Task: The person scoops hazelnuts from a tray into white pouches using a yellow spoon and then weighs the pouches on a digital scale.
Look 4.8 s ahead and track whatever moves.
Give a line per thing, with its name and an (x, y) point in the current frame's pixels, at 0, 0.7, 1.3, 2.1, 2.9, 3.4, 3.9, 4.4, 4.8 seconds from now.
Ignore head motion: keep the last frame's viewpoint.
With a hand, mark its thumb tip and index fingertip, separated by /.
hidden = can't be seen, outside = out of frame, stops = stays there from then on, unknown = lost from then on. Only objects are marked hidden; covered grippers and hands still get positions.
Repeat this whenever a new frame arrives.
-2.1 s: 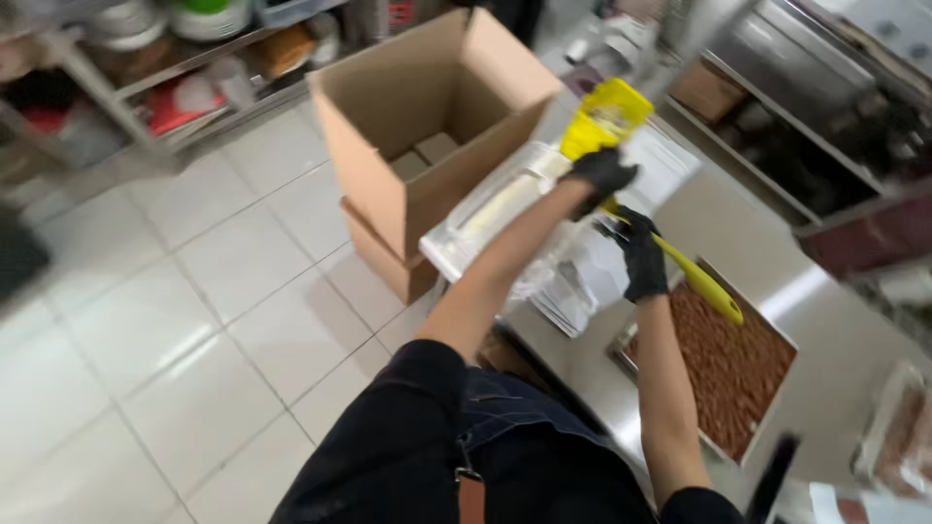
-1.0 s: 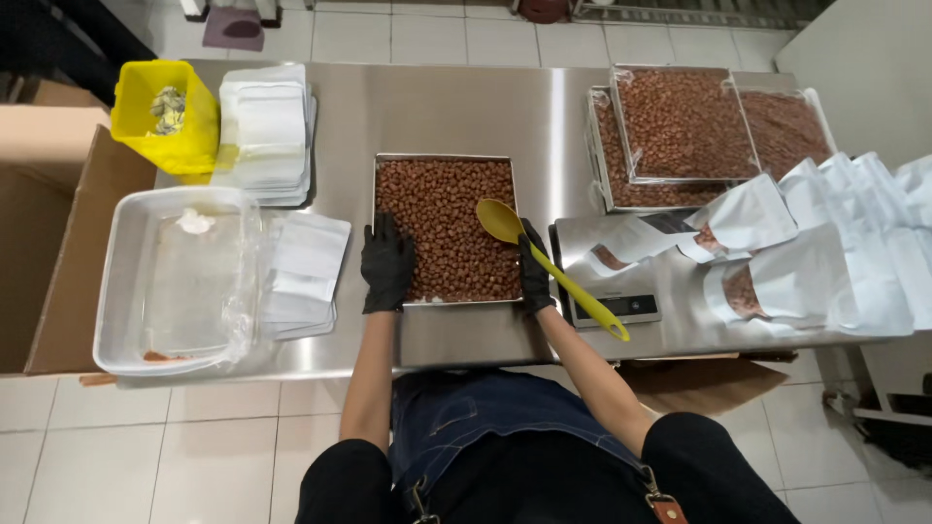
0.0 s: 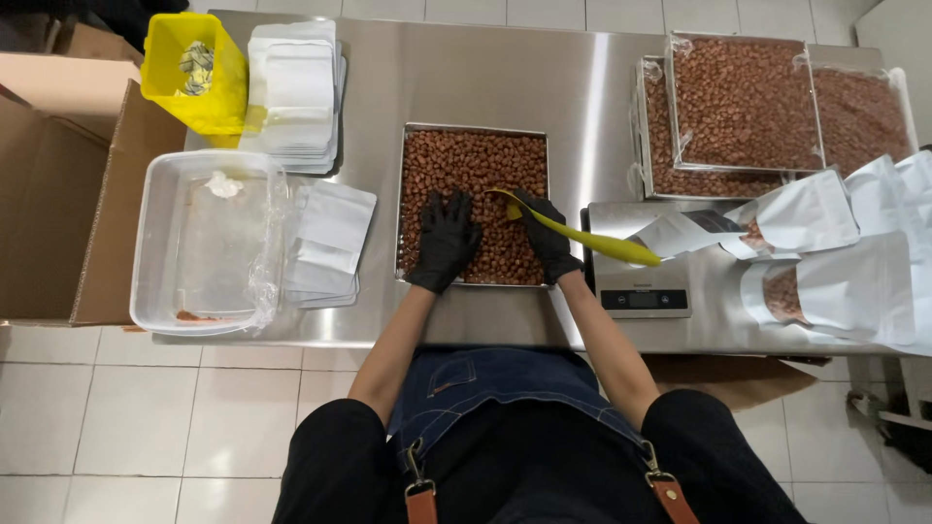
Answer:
yellow spoon: (568, 231) (573, 224) (578, 235) (569, 248) (569, 248) (569, 248) (565, 247) (554, 242) (585, 250)
left hand: (480, 229)/(469, 192) (487, 217)/(482, 182) (508, 220)/(485, 179) (509, 204)/(524, 178) (627, 308)/(648, 291) (617, 301)/(634, 285) (572, 258)/(584, 241) (507, 213)/(505, 185) (502, 208)/(505, 195)
right hand: (512, 206)/(521, 199) (534, 201)/(529, 199) (530, 217)/(538, 209) (612, 334)/(603, 316) (689, 321)/(700, 300) (690, 319)/(704, 298) (559, 271)/(574, 242) (553, 250)/(556, 233) (597, 258)/(565, 245)

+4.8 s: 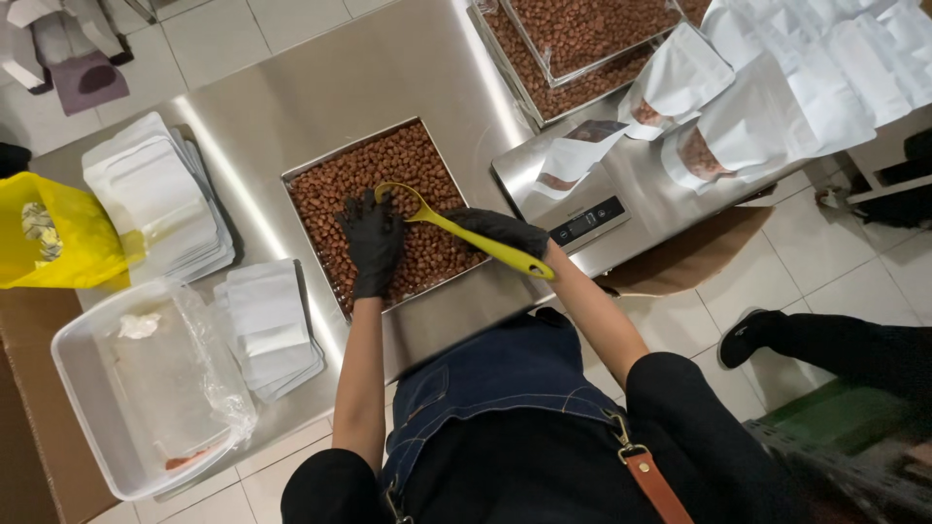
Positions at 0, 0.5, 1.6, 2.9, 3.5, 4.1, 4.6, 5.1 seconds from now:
yellow spoon: (463, 233) (471, 213) (462, 210) (462, 209) (459, 211) (461, 211) (445, 220) (450, 223)
left hand: (395, 215)/(390, 201) (391, 206)/(387, 215) (409, 230)/(402, 203) (482, 236)/(485, 208) (478, 235)/(482, 209) (481, 241)/(483, 205) (489, 246)/(498, 224) (490, 244)/(501, 223)
right hand: (480, 233)/(449, 233) (434, 207)/(437, 191) (442, 217)/(438, 214) (592, 211)/(629, 192) (550, 238)/(538, 219) (536, 245)/(525, 226) (507, 249)/(509, 226) (508, 259)/(511, 235)

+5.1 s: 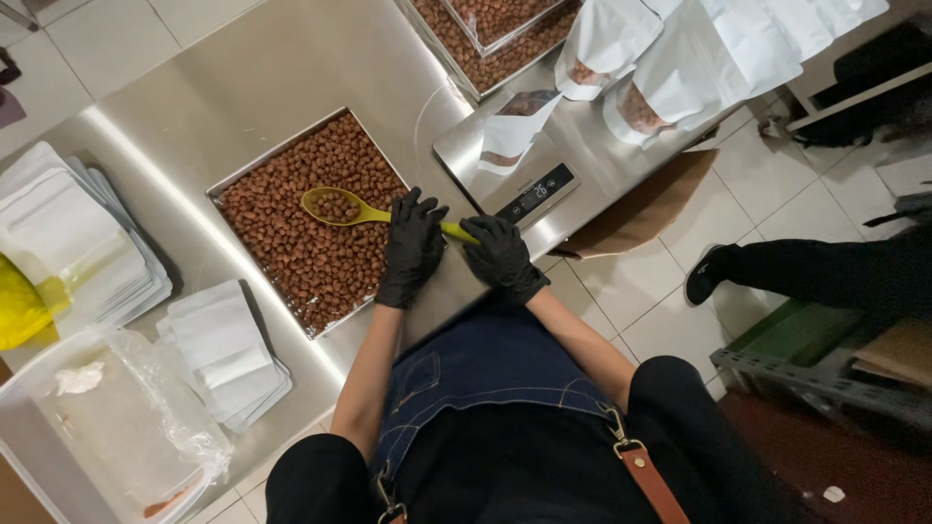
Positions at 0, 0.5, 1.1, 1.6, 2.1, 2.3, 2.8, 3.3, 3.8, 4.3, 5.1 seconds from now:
yellow spoon: (393, 218) (394, 218) (402, 219) (402, 219) (402, 219) (402, 219) (402, 219) (402, 219) (397, 225) (382, 228) (379, 244)
left hand: (440, 233)/(448, 210) (446, 234)/(456, 210) (486, 236)/(494, 208) (485, 233)/(489, 205) (479, 226)/(479, 199) (475, 229)/(474, 201) (471, 227)/(469, 201) (471, 228)/(468, 202) (386, 223)/(371, 203) (367, 220)/(363, 207) (483, 149)/(477, 136)
right hand: (461, 246)/(459, 221) (465, 247)/(460, 227) (556, 192)/(578, 156) (555, 207)/(551, 173) (567, 206)/(575, 166) (570, 204)/(574, 165) (570, 209)/(573, 166) (566, 208)/(571, 170) (425, 252)/(411, 234) (469, 190)/(464, 188) (535, 128)/(538, 116)

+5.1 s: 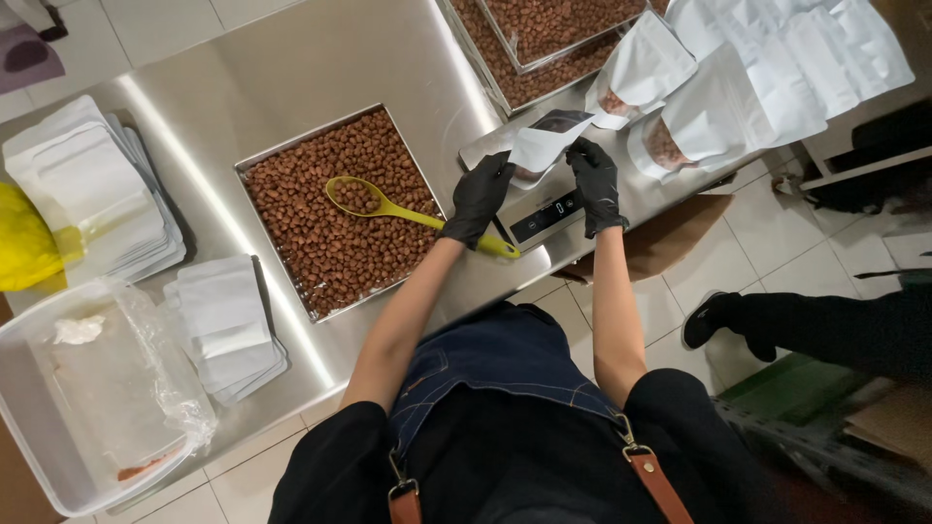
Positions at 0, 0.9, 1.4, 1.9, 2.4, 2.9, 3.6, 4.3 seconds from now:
white pouch with window: (545, 146) (349, 238) (356, 235) (375, 224) (401, 214) stops
left hand: (515, 163)/(510, 150) (335, 253)/(325, 240) (337, 251)/(340, 248) (356, 240)/(353, 238) (381, 231)/(383, 231) (377, 237)/(377, 237) stops
right hand: (568, 151)/(571, 139) (401, 234)/(401, 216) (403, 245)/(400, 221) (409, 241)/(412, 219) (523, 207)/(524, 180) (581, 227)/(578, 196) (580, 228)/(577, 197) (581, 227)/(590, 196)

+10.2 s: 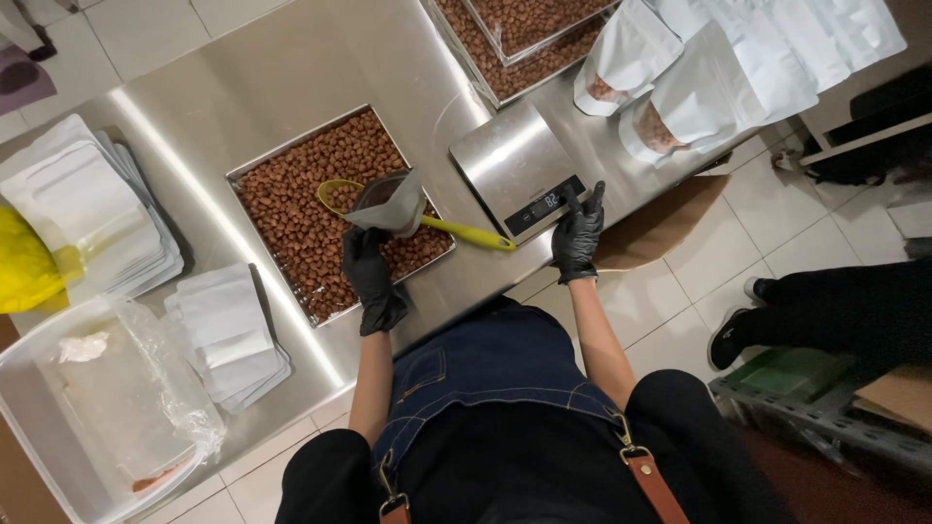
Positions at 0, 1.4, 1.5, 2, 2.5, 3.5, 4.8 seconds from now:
white pouch with window: (390, 204) (396, 202) (395, 202) (394, 200) (393, 199) (392, 192) (410, 193)
left hand: (372, 230)/(372, 232) (380, 227)/(377, 228) (380, 226)/(378, 227) (378, 225)/(379, 228) (377, 221)/(378, 225) (373, 216)/(375, 214) (391, 210)/(390, 213)
right hand: (571, 217)/(566, 185) (570, 215)/(561, 188) (571, 215)/(568, 184) (574, 215)/(570, 182) (569, 214)/(564, 185) (581, 212)/(591, 183) (443, 224)/(457, 189)

